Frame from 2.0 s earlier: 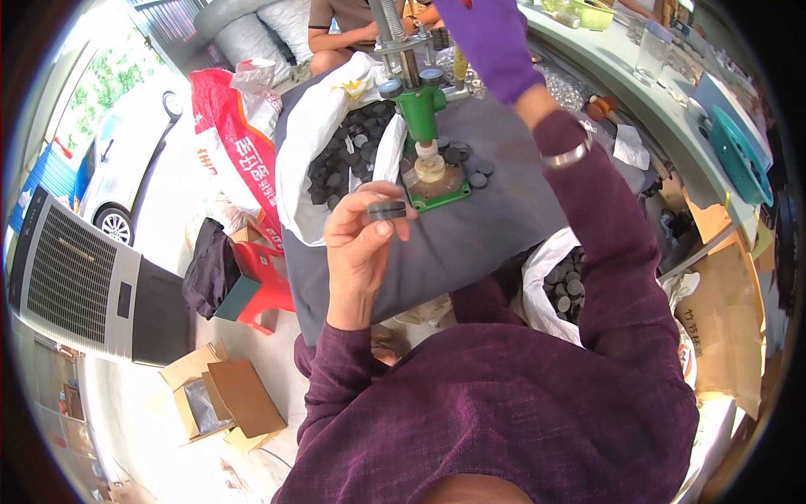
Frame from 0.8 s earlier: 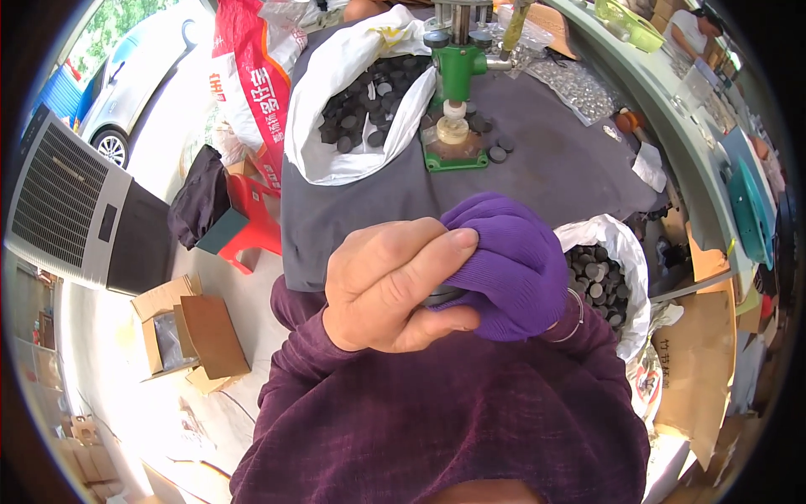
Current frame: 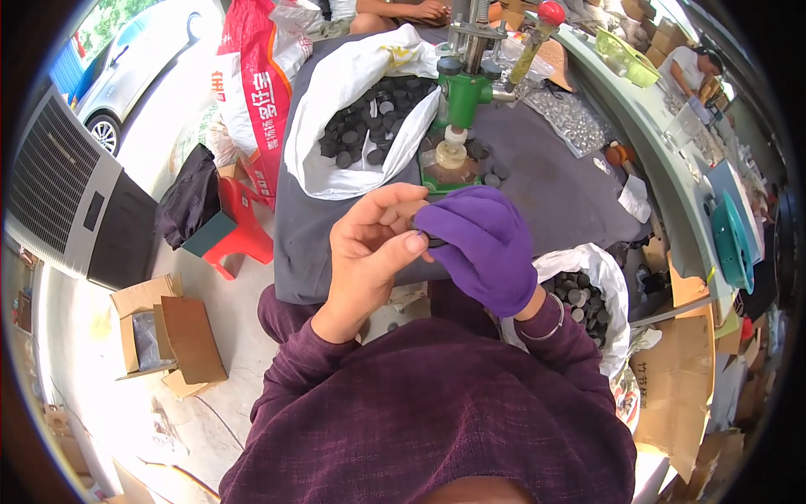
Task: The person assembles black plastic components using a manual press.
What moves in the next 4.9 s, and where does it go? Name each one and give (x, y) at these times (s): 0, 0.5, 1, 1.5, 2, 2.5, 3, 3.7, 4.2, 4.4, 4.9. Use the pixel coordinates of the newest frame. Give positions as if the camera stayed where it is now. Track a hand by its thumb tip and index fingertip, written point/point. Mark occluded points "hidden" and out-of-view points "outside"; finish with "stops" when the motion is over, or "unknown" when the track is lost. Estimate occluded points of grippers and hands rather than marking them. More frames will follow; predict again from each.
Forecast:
black plastic cap: (431, 237) (410, 216) (412, 210) (409, 207) (414, 208) (428, 202) hidden hidden hidden hidden hidden
left hand: (418, 238)/(417, 184) (369, 206)/(415, 177) (388, 204)/(403, 183) (386, 203)/(404, 169) (417, 212)/(404, 175) (439, 212)/(431, 186) (467, 202)/(468, 189) (472, 223)/(476, 209) (467, 224)/(472, 210) (467, 224)/(473, 208) (461, 208)/(466, 198)
right hand: (433, 246)/(424, 216) (410, 232)/(411, 191) (416, 222)/(408, 183) (416, 226)/(419, 174) (423, 231)/(419, 202) (437, 227)/(431, 203) (517, 189)/(512, 182) (494, 103)/(492, 97) (488, 120)/(489, 113) (502, 118)/(503, 110) (573, 67)/(559, 60)

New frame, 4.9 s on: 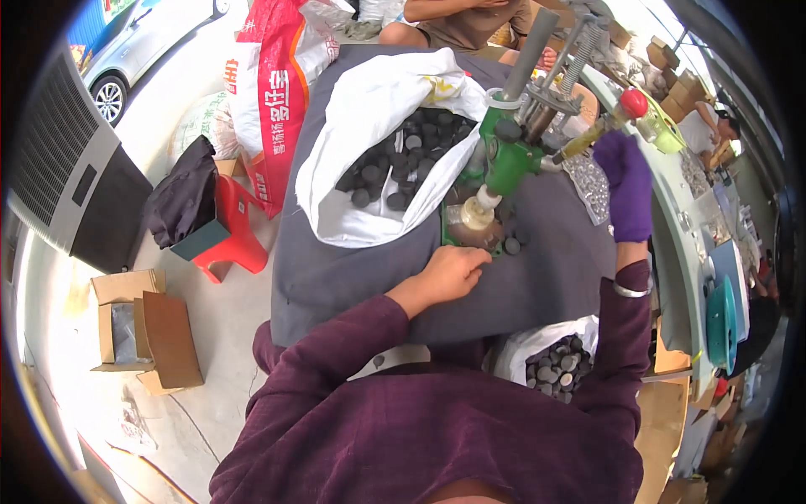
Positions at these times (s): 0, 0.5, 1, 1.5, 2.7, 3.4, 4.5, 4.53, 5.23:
press lever with red knob: (588, 136) (592, 137) (585, 134) (594, 142) (599, 173) (587, 169) (585, 166) (587, 166) (590, 172)
black plastic cap: hidden hidden (388, 200) (463, 211) hidden hidden hidden hidden hidden
black plastic cap: hidden hidden hidden hidden hidden hidden (404, 198) (404, 195) (474, 210)
left hand: (477, 273)/(485, 264) (393, 208)/(394, 191) (393, 210)/(389, 196) (469, 222)/(465, 192) (481, 182)/(475, 183) (482, 182)/(489, 179) (408, 205)/(403, 192) (408, 203)/(402, 187) (480, 221)/(465, 176)
right hand: (622, 147)/(609, 134) (627, 60)/(603, 55) (626, 64)/(603, 52) (641, 67)/(609, 57) (647, 140)/(619, 125) (658, 130)/(621, 120) (654, 123)/(620, 112) (653, 121)/(619, 110) (654, 136)/(619, 118)

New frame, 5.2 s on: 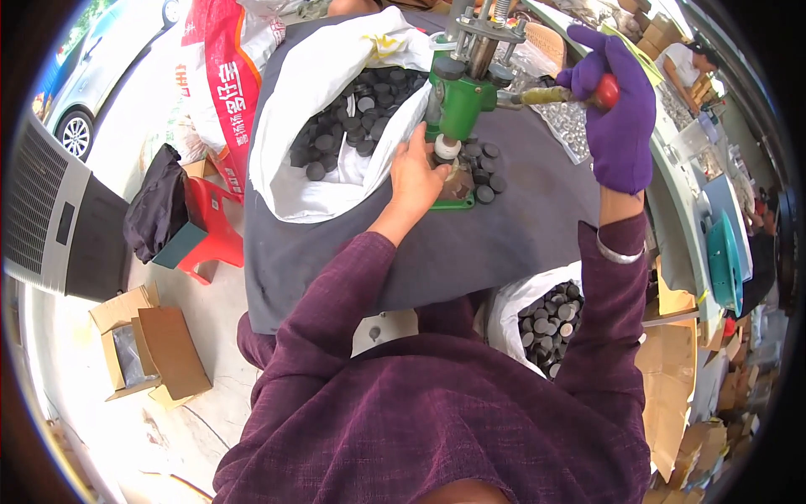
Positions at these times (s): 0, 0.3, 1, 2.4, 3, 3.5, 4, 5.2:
press lever with red knob: (548, 94) (532, 130) (547, 98) (527, 144) (548, 92) (546, 92) (547, 105) (544, 90)
black plastic cap: hidden hidden hidden hidden (334, 135) (430, 164) (435, 158) hidden
left hand: (445, 170)/(422, 126) (446, 168)/(416, 126) (329, 172)/(322, 165) (423, 158)/(415, 129) (335, 148)/(330, 134) (429, 176)/(429, 162) (441, 166)/(428, 133) (386, 157)/(372, 123)
right hand: (616, 48)/(572, 34) (582, 163)/(553, 149) (612, 50)/(574, 47) (550, 201)/(532, 192) (612, 38)/(567, 37) (613, 40)/(569, 36) (622, 80)/(573, 65) (616, 36)/(569, 35)

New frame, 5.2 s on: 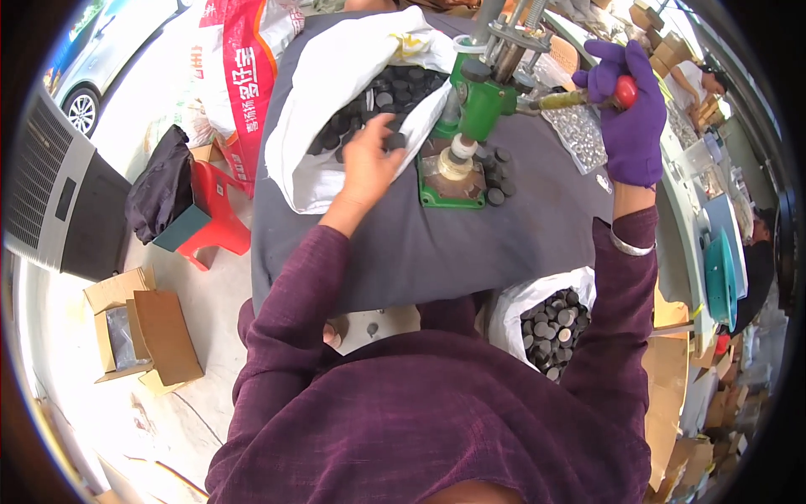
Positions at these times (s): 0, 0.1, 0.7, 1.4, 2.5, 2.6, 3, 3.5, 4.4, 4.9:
press lever with red knob: (564, 100) (565, 98) (551, 138) (563, 96) (556, 130) (553, 133) (545, 152) (556, 108) (563, 89) (549, 151)
black plastic cap: (394, 142) (426, 158) (451, 157) hidden hidden hidden hidden hidden hidden hidden
left hand: (401, 153)/(390, 118) (431, 169)/(424, 127) (457, 167)/(434, 124) (376, 123)/(381, 120) (462, 170)/(436, 125) (464, 169)/(437, 125) (462, 164)/(437, 122) (381, 146)/(375, 143) (456, 168)/(442, 125) (454, 161)/(439, 119)
right hand: (635, 55)/(592, 49) (637, 53)/(591, 46) (602, 178)/(570, 170) (630, 41)/(595, 27) (613, 143)/(580, 124) (605, 160)/(574, 147) (543, 215)/(534, 200) (599, 87)/(580, 61) (605, 14)/(581, 10) (558, 202)/(550, 199)

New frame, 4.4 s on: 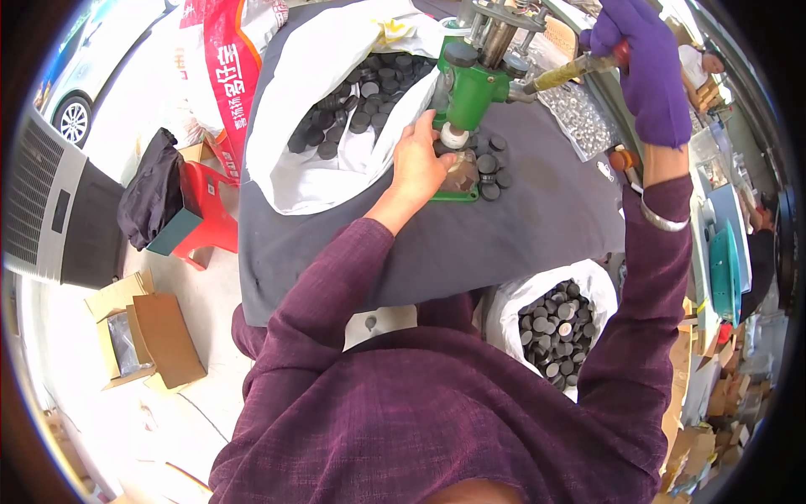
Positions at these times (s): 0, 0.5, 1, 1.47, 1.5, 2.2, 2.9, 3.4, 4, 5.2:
press lever with red knob: (562, 74) (548, 142) (557, 106) (567, 88) (566, 88) (547, 145) (564, 82) (566, 102) (543, 144) (611, 117)
black plastic cap: hidden hidden hidden hidden hidden hidden (384, 117) (444, 147) hidden hidden
left hand: (449, 159)/(433, 114) (447, 152)/(429, 108) (367, 131)/(368, 112) (432, 164)/(423, 115) (439, 168)/(429, 116) (404, 129)/(412, 111) (383, 128)/(385, 114) (444, 160)/(431, 113) (417, 140)/(421, 127) (469, 119)/(473, 115)
right hand: outside (558, 198)/(549, 195) (596, 87)/(570, 80) (614, 26)/(575, 20) (615, 26)/(576, 20) (531, 212)/(523, 195) (610, 10)/(576, 11) (612, 53)/(579, 51) (527, 203)/(522, 187) (614, 105)/(597, 82)

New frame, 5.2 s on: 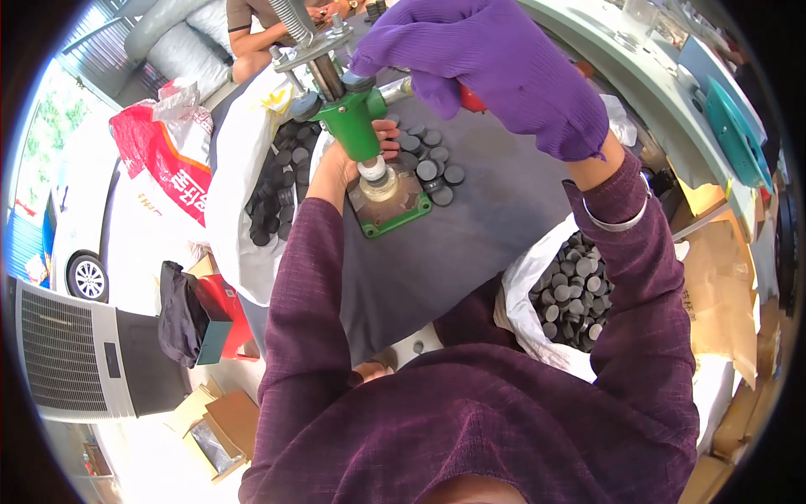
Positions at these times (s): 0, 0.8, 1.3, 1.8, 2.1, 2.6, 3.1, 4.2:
press lever with red knob: (411, 87) (401, 97) (396, 95) (395, 91) (392, 99) stops
left hand: (388, 135)/(393, 126) (420, 169)/(415, 162) (362, 197)/(371, 189) (349, 200)/(326, 183) (327, 188)/(320, 193) (311, 194)/(316, 191) (272, 219)/(255, 210) (283, 238)/(275, 233)
right hand: (404, 71)/(359, 69) (363, 40)/(345, 60) (380, 50)/(371, 66) (400, 34)/(384, 56) (392, 35)/(381, 59) (399, 38)/(380, 59) (399, 38)/(386, 57) (397, 32)/(384, 55)

